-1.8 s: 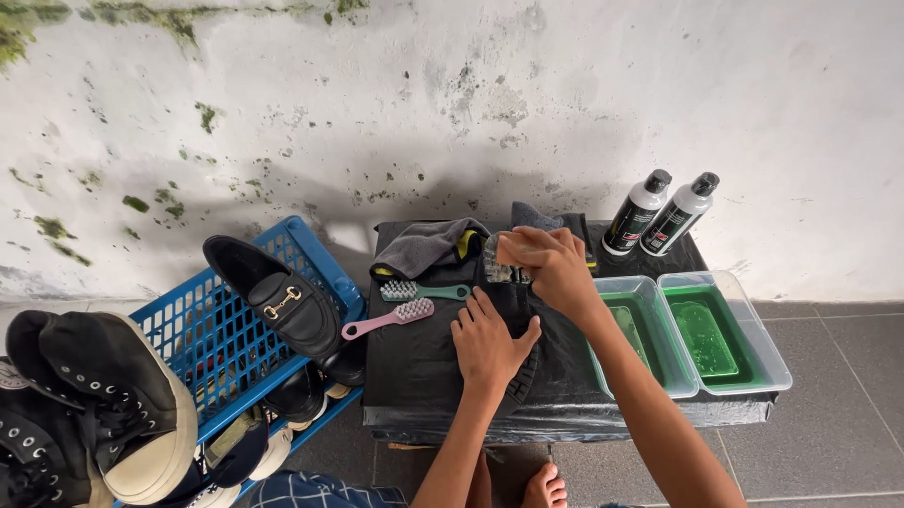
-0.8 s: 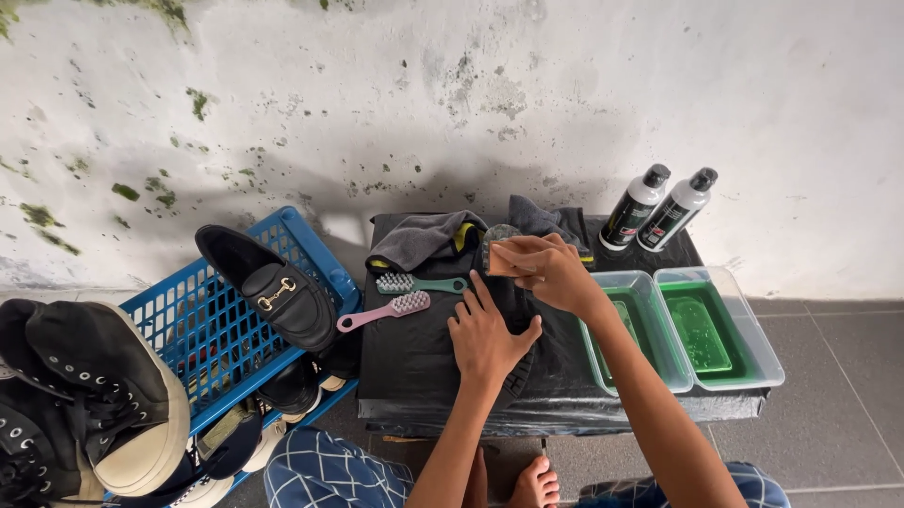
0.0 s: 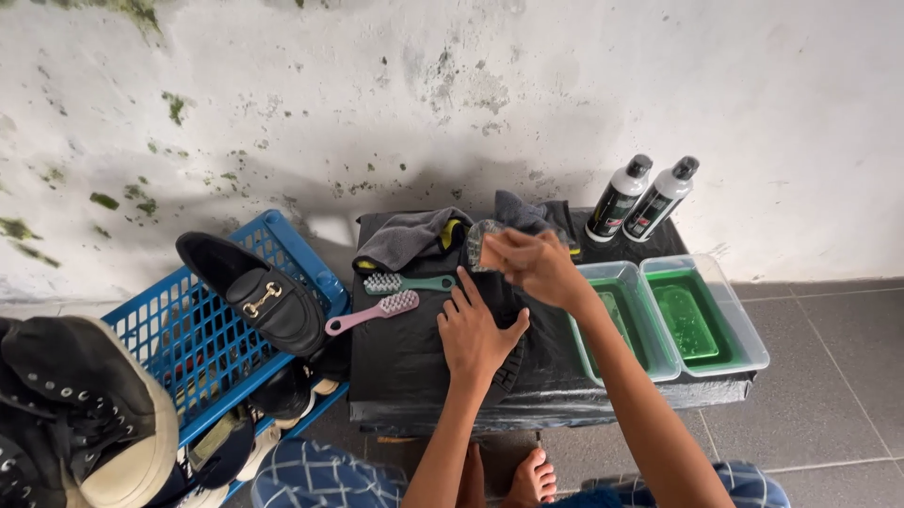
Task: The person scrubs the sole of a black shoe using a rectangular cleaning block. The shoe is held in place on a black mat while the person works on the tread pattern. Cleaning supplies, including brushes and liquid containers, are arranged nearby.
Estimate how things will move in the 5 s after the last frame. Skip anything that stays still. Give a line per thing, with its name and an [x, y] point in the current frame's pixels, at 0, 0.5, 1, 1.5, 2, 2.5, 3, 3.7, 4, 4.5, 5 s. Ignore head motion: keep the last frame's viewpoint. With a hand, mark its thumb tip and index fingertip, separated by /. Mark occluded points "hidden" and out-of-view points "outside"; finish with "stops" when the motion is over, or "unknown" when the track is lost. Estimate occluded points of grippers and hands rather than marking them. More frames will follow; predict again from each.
rectangular wooden scrub brush: [500, 253] [493, 239] [496, 235] [491, 239] [484, 242] [491, 246] [491, 241] [489, 240] [503, 227] [520, 237] [519, 253]
right hand: [503, 275]/[483, 242] [478, 262]/[488, 226] [479, 248]/[494, 218] [486, 257]/[489, 229] [477, 263]/[481, 231] [494, 266]/[481, 239] [499, 260]/[478, 233] [493, 260]/[478, 225] [501, 242]/[487, 211] [525, 257]/[506, 226] [527, 271]/[502, 245]

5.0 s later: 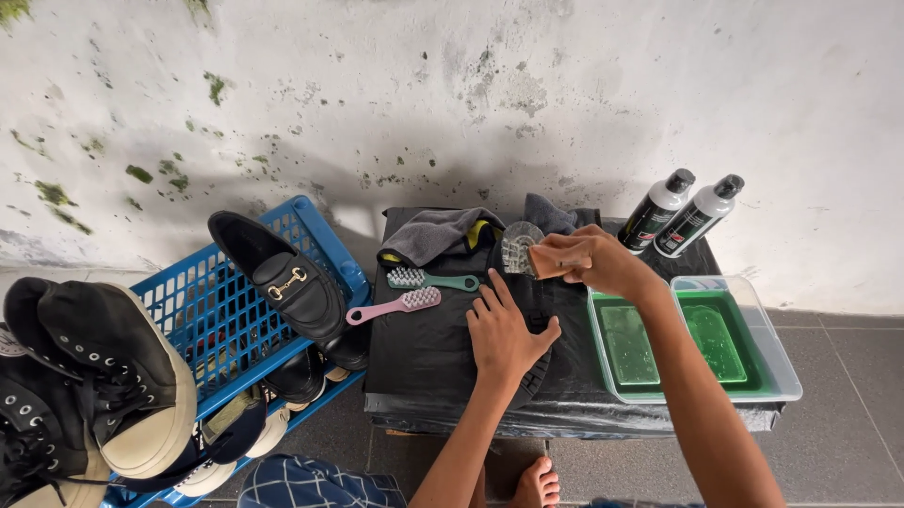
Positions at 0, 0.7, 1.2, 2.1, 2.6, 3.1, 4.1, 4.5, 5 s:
rectangular wooden scrub brush: [552, 260] [553, 254] [554, 240] [554, 253] [550, 253] [545, 259] [551, 255] [551, 269] [539, 264]
right hand: [559, 279]/[535, 250] [557, 270]/[536, 254] [553, 258]/[538, 238] [538, 272]/[555, 257] [537, 272]/[548, 251] [533, 278]/[544, 262] [534, 274]/[550, 268] [538, 286]/[553, 290] [535, 280]/[544, 277]

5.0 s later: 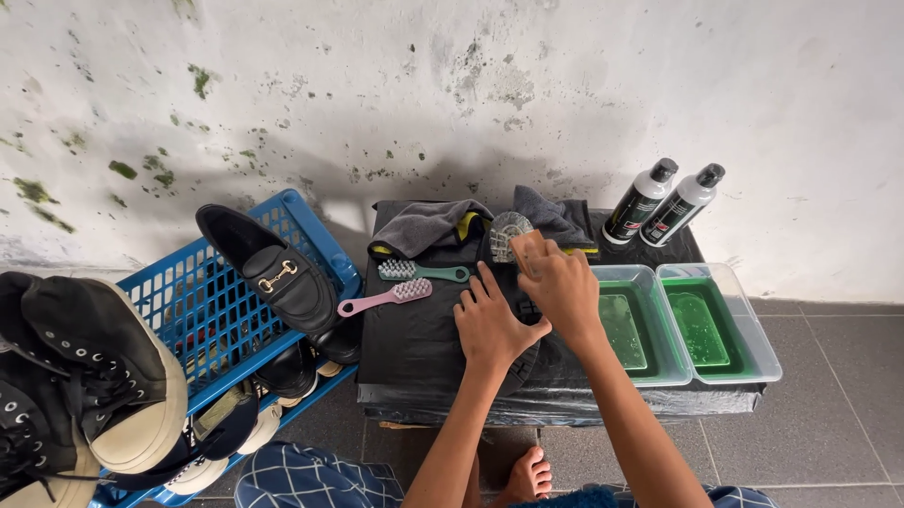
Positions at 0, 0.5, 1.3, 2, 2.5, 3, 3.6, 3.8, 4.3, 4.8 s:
rectangular wooden scrub brush: [530, 254] [527, 253] [492, 222] [489, 241] [520, 271] [525, 292] [522, 288] stops
left hand: [544, 319]/[482, 265] [548, 316]/[482, 267] [545, 314]/[480, 270] [548, 313]/[478, 269] [508, 324]/[489, 280] [505, 327]/[489, 285] [504, 327]/[487, 286] [501, 326]/[485, 288] [499, 321]/[489, 284] [497, 319]/[488, 279]
right hand: [525, 270]/[534, 266] [518, 276]/[522, 261] [498, 240]/[484, 201] [471, 259]/[485, 215] [506, 294]/[530, 249] [512, 304]/[540, 277] [504, 302]/[528, 275] [503, 302]/[523, 271] stops

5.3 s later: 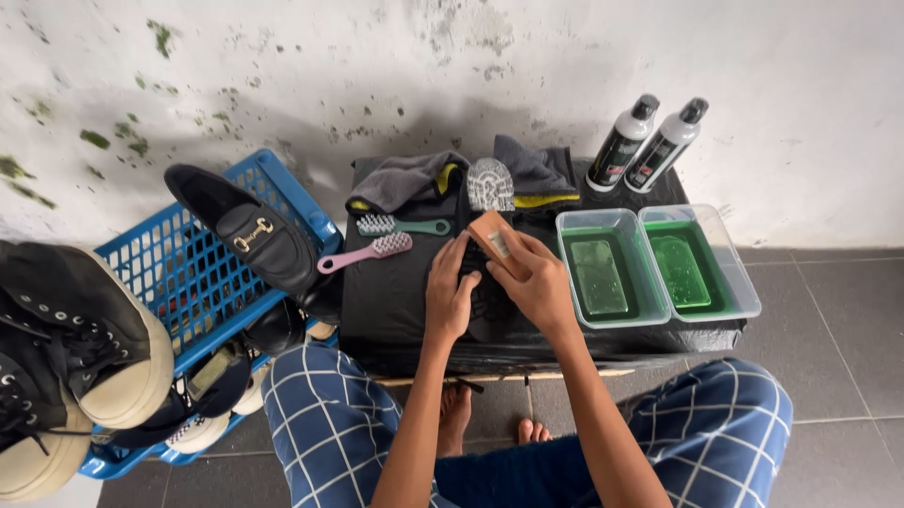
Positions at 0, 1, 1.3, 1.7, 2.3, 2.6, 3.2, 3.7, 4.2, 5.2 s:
rectangular wooden scrub brush: [501, 244] [494, 232] [492, 237] [499, 228] [492, 234] [502, 227] [484, 234] [486, 235] [485, 237] [498, 231]
right hand: [488, 272]/[501, 232] [507, 253]/[493, 229] [506, 257]/[493, 237] [506, 250]/[496, 225] [501, 249]/[487, 230] [509, 244]/[498, 223] [490, 251]/[483, 239] [491, 255]/[483, 230] [485, 256]/[483, 228] [507, 246]/[494, 224]

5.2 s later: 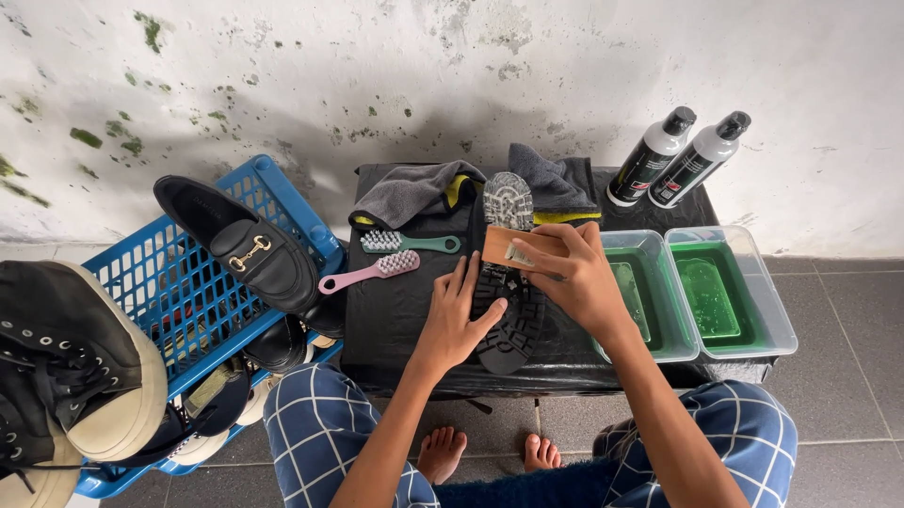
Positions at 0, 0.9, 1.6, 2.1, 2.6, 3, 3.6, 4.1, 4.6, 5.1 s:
rectangular wooden scrub brush: [517, 250] [520, 257] [520, 249] [538, 259] [525, 267] [538, 257] [538, 259] [510, 253] [503, 251] [518, 239]
right hand: [526, 266]/[512, 242] [528, 278]/[518, 249] [527, 274]/[520, 247] [547, 290]/[542, 268] [533, 299]/[528, 272] [542, 286]/[546, 273] [549, 283]/[538, 262] [526, 273]/[518, 278] [511, 273]/[498, 258] [529, 248]/[516, 252]

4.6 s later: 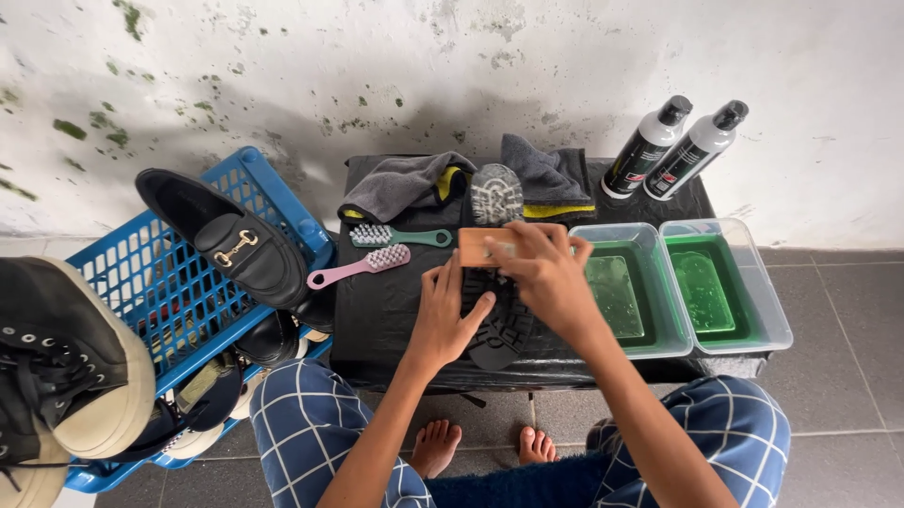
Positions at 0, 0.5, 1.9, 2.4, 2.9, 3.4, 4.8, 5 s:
rectangular wooden scrub brush: [494, 247] [509, 235] [495, 243] [508, 241] [502, 238] [511, 247] [517, 237] [505, 239]
right hand: [503, 269]/[490, 254] [520, 244]/[507, 248] [529, 256]/[496, 244] [527, 260]/[509, 251] [519, 254]/[493, 231] [532, 265]/[507, 251] [525, 254]/[518, 254] [526, 250]/[505, 254]

